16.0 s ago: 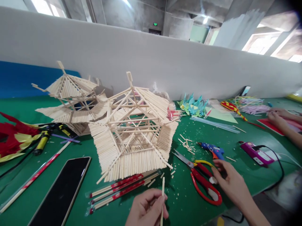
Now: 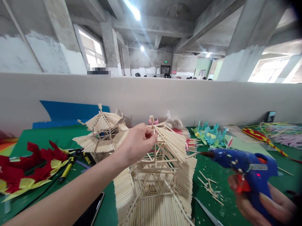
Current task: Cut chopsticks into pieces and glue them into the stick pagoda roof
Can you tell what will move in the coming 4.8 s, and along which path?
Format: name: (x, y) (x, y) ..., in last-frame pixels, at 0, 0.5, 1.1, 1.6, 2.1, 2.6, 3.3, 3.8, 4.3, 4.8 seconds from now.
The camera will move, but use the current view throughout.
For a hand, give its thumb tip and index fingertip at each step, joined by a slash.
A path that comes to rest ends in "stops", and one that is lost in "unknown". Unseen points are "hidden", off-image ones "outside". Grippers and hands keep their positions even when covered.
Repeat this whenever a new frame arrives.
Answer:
blue hot glue gun: hidden (256, 198) (239, 201) stops
left hand: (156, 135)/(148, 145) (158, 135)/(151, 145) (155, 136)/(149, 147) (154, 136)/(150, 147) (155, 137)/(150, 148) (152, 137)/(150, 145) (147, 140)/(156, 138) stops

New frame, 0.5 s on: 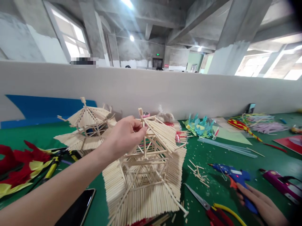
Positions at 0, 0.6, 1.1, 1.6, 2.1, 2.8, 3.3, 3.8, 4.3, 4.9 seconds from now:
blue hot glue gun: (236, 178) (221, 182) stops
left hand: (147, 128)/(140, 138) (144, 129)/(138, 140) (143, 129)/(139, 141) (144, 130)/(139, 141) (140, 130)/(139, 138) (136, 133)/(145, 131) stops
right hand: (238, 189)/(237, 189) (194, 167)/(193, 157) (146, 161)/(150, 146) (146, 159)/(150, 146) (146, 160)/(151, 146) (147, 159)/(153, 145) (147, 159)/(153, 146) (147, 158)/(153, 145) (147, 163)/(152, 145) (146, 160)/(152, 144)

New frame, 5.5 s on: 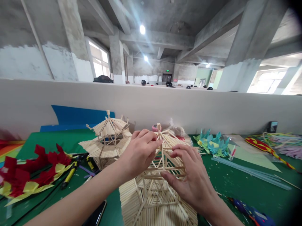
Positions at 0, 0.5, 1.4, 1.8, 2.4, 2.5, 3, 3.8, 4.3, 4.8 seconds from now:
left hand: (157, 147)/(165, 144) (156, 147)/(164, 144) (156, 145)/(164, 142) (155, 146)/(164, 141) (155, 146)/(165, 143) (156, 146)/(165, 143) (156, 146)/(165, 143) (127, 180)/(139, 161) (164, 181)/(170, 171) (164, 176)/(170, 170)
right hand: (165, 173)/(171, 159) (165, 173)/(171, 159) (166, 173)/(172, 159) (166, 173)/(172, 158) (165, 175)/(172, 157) (165, 174)/(172, 157) (165, 173)/(172, 157) (240, 188)/(243, 175) (246, 218)/(245, 205) (239, 214)/(240, 201)

